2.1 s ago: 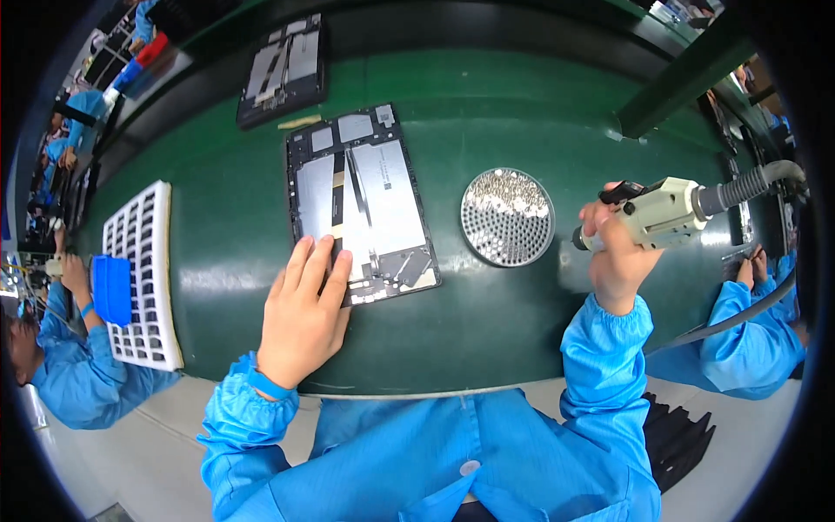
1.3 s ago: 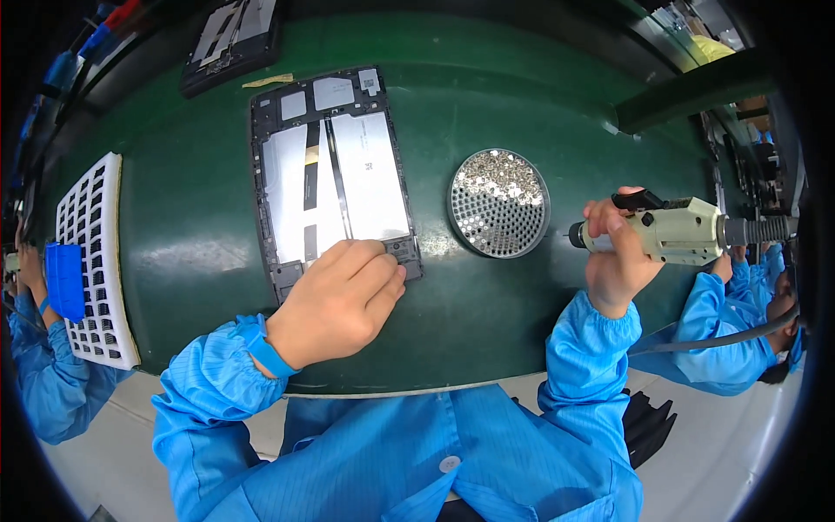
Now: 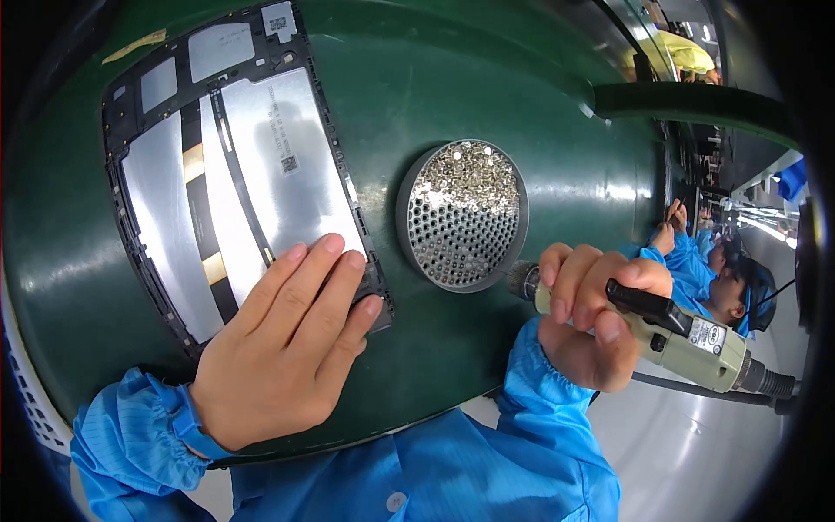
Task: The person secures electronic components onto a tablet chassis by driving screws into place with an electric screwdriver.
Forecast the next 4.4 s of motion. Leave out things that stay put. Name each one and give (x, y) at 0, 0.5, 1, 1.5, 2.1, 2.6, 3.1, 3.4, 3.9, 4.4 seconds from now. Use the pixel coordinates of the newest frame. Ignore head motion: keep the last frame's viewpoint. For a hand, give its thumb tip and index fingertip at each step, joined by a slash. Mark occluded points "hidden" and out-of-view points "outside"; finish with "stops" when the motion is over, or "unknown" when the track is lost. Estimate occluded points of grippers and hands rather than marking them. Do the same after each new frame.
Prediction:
pale green electric screwdriver: (665, 334) (664, 335) (660, 339) (663, 338) (662, 381) (571, 468) (564, 447) (559, 445) (545, 469) (556, 459)
small dark gray component: (378, 313) (374, 312) (369, 311) (289, 266) hidden hidden hidden hidden hidden hidden
left hand: (338, 349)/(364, 304) (334, 346)/(345, 325) (349, 343)/(344, 331) (327, 338)/(346, 320) (335, 352)/(364, 320) (336, 348)/(355, 313) (338, 351)/(358, 321) (338, 346)/(355, 318) (334, 350)/(353, 320) (344, 351)/(361, 317)
right hand: (610, 331)/(638, 263) (596, 323)/(624, 263) (591, 325)/(621, 262) (593, 321)/(621, 259) (631, 383)/(674, 321) (492, 458)/(538, 406) (489, 442)/(522, 375) (481, 437)/(509, 372) (461, 445)/(491, 394) (473, 441)/(504, 385)

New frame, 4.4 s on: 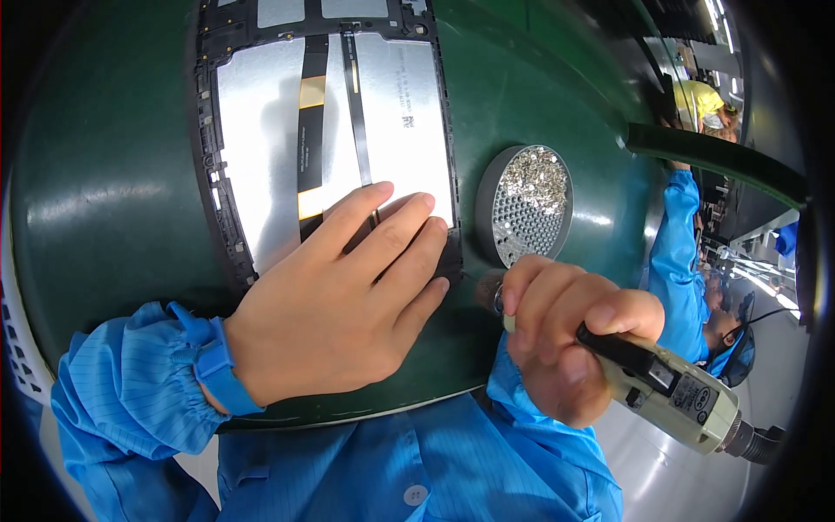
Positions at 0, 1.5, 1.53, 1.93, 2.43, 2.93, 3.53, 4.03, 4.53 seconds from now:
pale green electric screwdriver: (642, 375) (640, 401) (638, 403) (625, 425) (626, 426) (652, 357) (647, 317) (647, 326) (643, 324)
left hand: (404, 314)/(427, 282) (427, 344)/(436, 299) (426, 343)/(435, 298) (421, 333)/(434, 299) (422, 330)/(436, 298) (415, 315)/(432, 292) (421, 310)/(438, 288) stops
right hand: (570, 376)/(609, 316) (605, 425)/(657, 385) (600, 429)/(653, 390) (565, 465)/(636, 416) (579, 450)/(637, 413) (608, 375)/(648, 308) (605, 336)/(637, 269) (592, 341)/(642, 277) (597, 342)/(631, 277)

